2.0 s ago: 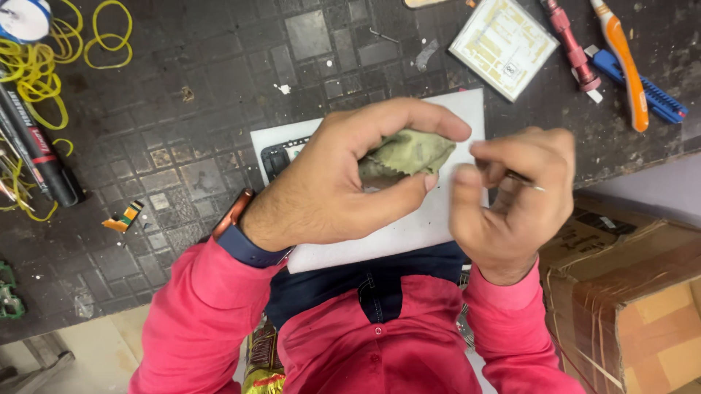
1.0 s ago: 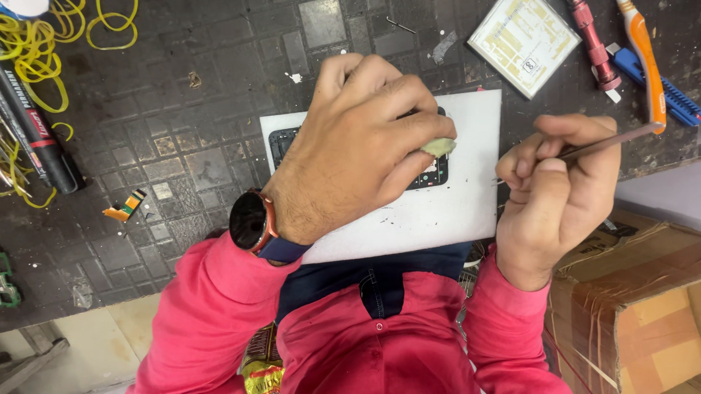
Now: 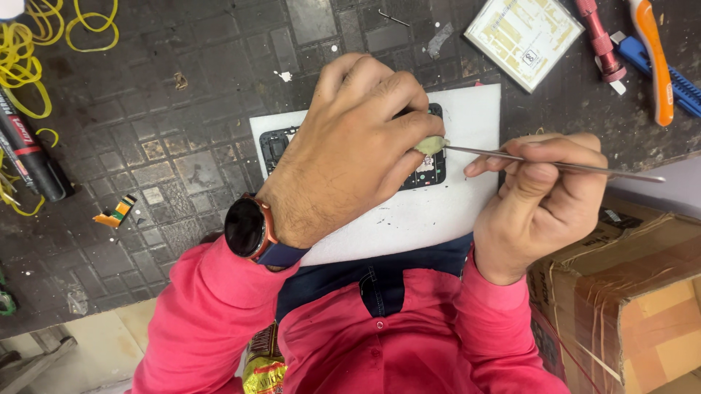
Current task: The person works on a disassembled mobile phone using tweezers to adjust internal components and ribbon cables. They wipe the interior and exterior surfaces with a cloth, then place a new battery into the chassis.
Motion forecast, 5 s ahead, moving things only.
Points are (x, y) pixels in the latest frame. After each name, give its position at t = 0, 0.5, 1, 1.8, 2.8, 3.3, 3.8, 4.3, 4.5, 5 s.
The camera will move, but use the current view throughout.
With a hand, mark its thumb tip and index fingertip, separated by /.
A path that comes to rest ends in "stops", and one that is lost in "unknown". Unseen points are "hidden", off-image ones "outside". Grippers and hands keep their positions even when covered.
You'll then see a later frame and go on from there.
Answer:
green cleaning cloth: (429, 144) (433, 150) (434, 157) (444, 167) (444, 162) (442, 162) (435, 154) (434, 143) stops
metal tweezers: (554, 164) (528, 168) (526, 152) (528, 146) (538, 116) (487, 206) (541, 144) (498, 170) (536, 151) (534, 159)
left hand: (426, 153)/(431, 135) (429, 157)/(434, 139) (429, 167)/(442, 146) (436, 177)/(447, 158) (436, 176)/(449, 154) (437, 173)/(447, 151) (428, 168)/(439, 142) (426, 159)/(438, 127) (425, 159)/(436, 126) (424, 156)/(433, 123)
right hand: (541, 160)/(530, 155) (480, 148)/(492, 150) (473, 149)/(483, 154) (477, 152)/(483, 150) (480, 141)/(483, 135) (459, 186)/(467, 178) (484, 151)/(484, 145) (473, 153)/(477, 148) (477, 142)/(484, 141) (472, 141)/(481, 142)

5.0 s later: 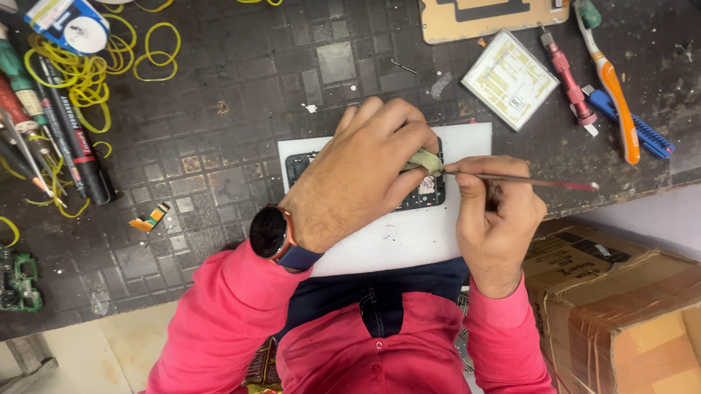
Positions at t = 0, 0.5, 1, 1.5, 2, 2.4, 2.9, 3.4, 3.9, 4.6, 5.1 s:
metal tweezers: (519, 180) (519, 179) (513, 186) (519, 181) (512, 195) (504, 206) (505, 202) (516, 192) (515, 195) (515, 199) (508, 201)
left hand: (422, 175)/(430, 147) (420, 177)/(427, 148) (418, 173)/(431, 152) (419, 172)/(427, 146) (422, 174)/(426, 149) (421, 171)/(426, 149) (422, 176)/(424, 151) (420, 181)/(420, 155) (420, 182)/(418, 154) (420, 189)/(417, 165) (420, 188)/(416, 163)

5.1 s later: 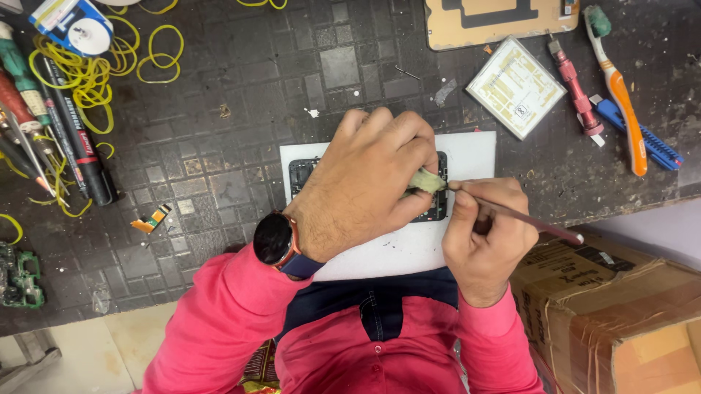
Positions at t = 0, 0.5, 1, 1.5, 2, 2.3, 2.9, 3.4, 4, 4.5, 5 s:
green cleaning cloth: (427, 181) (429, 180) (431, 177) (427, 178) (433, 161) (436, 182) (433, 194) (432, 196) (427, 195) (427, 192) (422, 187)
metal tweezers: (515, 213) (511, 220) (519, 215) (549, 220) (556, 218) (552, 216) (545, 211) (527, 214) (513, 222) (510, 188) (519, 176)
left hand: (426, 197)/(423, 171) (427, 197)/(424, 165) (427, 188)/(426, 161) (427, 192)/(424, 166) (426, 173)/(433, 146) (426, 181)/(443, 168) (422, 183)/(438, 185) (421, 198)/(438, 186) (420, 204)/(430, 182) (423, 222)/(431, 176) (421, 218)/(429, 167)
right hand: (463, 185)/(473, 186) (462, 187)/(470, 189) (465, 187)/(478, 190) (484, 196)/(502, 194) (494, 193)/(507, 195) (489, 191)/(506, 193) (479, 188)/(495, 190) (468, 184)/(481, 185) (459, 184)/(468, 187) (455, 178)/(464, 186) (464, 175)/(471, 176)

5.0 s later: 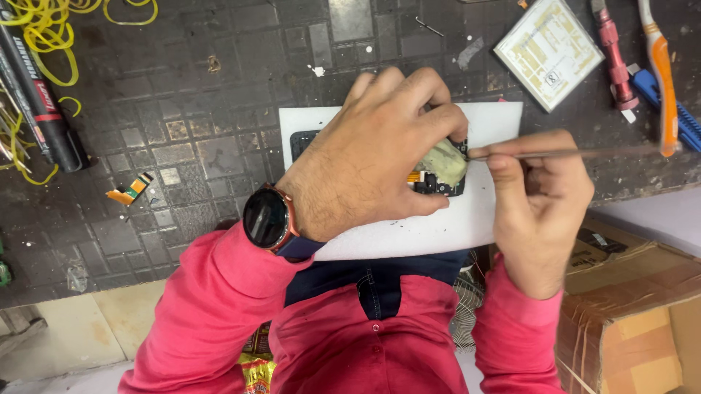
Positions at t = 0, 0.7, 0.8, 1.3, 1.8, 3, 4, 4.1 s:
green cleaning cloth: (444, 162) (441, 162) (443, 162) (442, 161) (447, 161) (445, 153) (444, 122) (448, 127)
metal tweezers: (559, 153) (521, 198) (534, 177) (510, 122) (540, 158) (578, 141) (581, 154) (580, 154)
disassembled black phone: (379, 164) (379, 164) (382, 163) (383, 163) (387, 164) (395, 168) stops
left hand: (439, 197)/(454, 139) (439, 197)/(452, 139) (439, 199)/(455, 140) (441, 198)/(459, 141) (444, 197)/(461, 139) (457, 169)/(461, 143) (458, 134)/(451, 107) (462, 137)/(459, 109)
right hand: (493, 150)/(500, 151) (476, 164)/(487, 166) (487, 164)/(497, 162) (478, 152)/(486, 141) (499, 153)/(507, 151) (500, 145)/(511, 142) (512, 147)/(529, 147) (517, 146)/(530, 151)

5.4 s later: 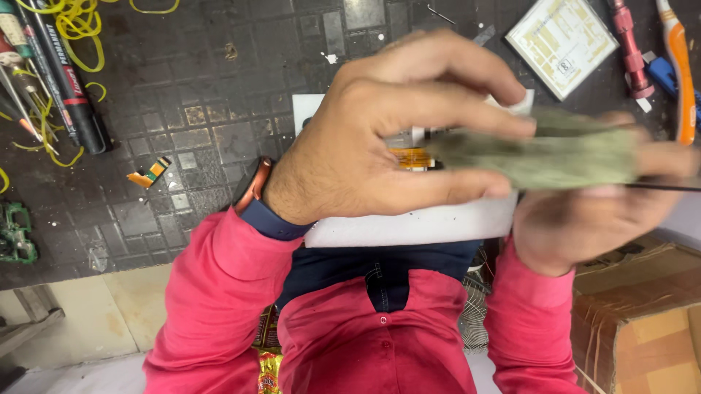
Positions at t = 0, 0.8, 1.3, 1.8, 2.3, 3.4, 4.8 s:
green cleaning cloth: (542, 151) (584, 126) (566, 116) (591, 115) (584, 109) (578, 167) (546, 176)
metal tweezers: (657, 186) (666, 164) (650, 147) (682, 157) (690, 161) (631, 170) (591, 190)
disassembled black phone: (403, 151) (395, 152) (395, 154) (426, 123) (436, 141) (442, 180) (429, 182)
left hand: (485, 191)/(498, 137) (416, 199)/(448, 114) (422, 194)/(461, 110) (440, 212)/(461, 37) (407, 76)/(509, 122) (492, 177)/(518, 173) (474, 147)/(496, 166)
right hand: (596, 182)/(613, 148) (619, 152)/(620, 145) (601, 138)/(598, 146) (625, 145)/(613, 147) (629, 130)/(616, 137) (530, 141)/(547, 124) (496, 163)/(553, 144)

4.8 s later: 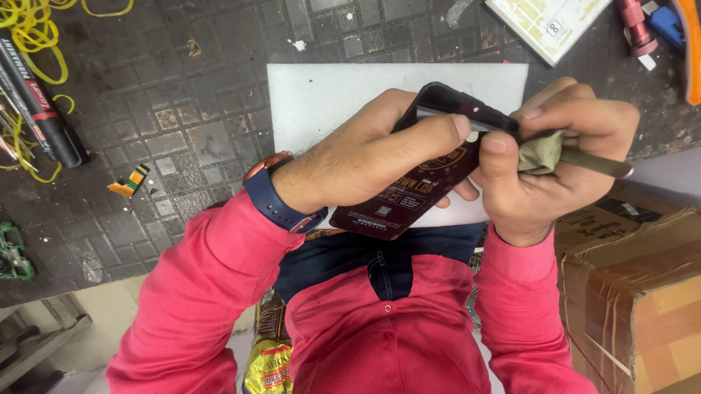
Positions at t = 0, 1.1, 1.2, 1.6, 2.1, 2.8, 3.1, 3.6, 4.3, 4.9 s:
green cleaning cloth: (541, 152) (533, 151) (532, 151) (526, 144) (527, 135) (508, 143) (507, 161) (526, 212) (490, 213) (498, 218)
metal tweezers: (589, 162) (577, 157) (576, 159) (556, 138) (539, 126) (534, 130) (528, 148) hidden hidden hidden
disassembled black phone: (418, 166) (417, 166) (417, 166) (421, 186) (432, 179) (409, 132) (403, 134) (473, 131) (395, 132) (381, 122)
left hand: (460, 125)/(488, 146) (449, 117)/(474, 146) (447, 119)/(479, 147) (463, 151)/(490, 191) (418, 66)/(492, 172) (344, 4)/(472, 85) outside/(474, 49) (496, 191)/(456, 4) (461, 173)/(444, 49) (402, 170)/(367, 60)
right hand: (488, 142)/(547, 119) (482, 146)/(535, 113) (481, 145)/(535, 111) (568, 202)/(557, 71) (594, 130)/(507, 80) (583, 143)/(506, 98) (568, 152)/(497, 106) (503, 221)/(511, 149) (468, 227)/(491, 139) (474, 219)/(485, 173)

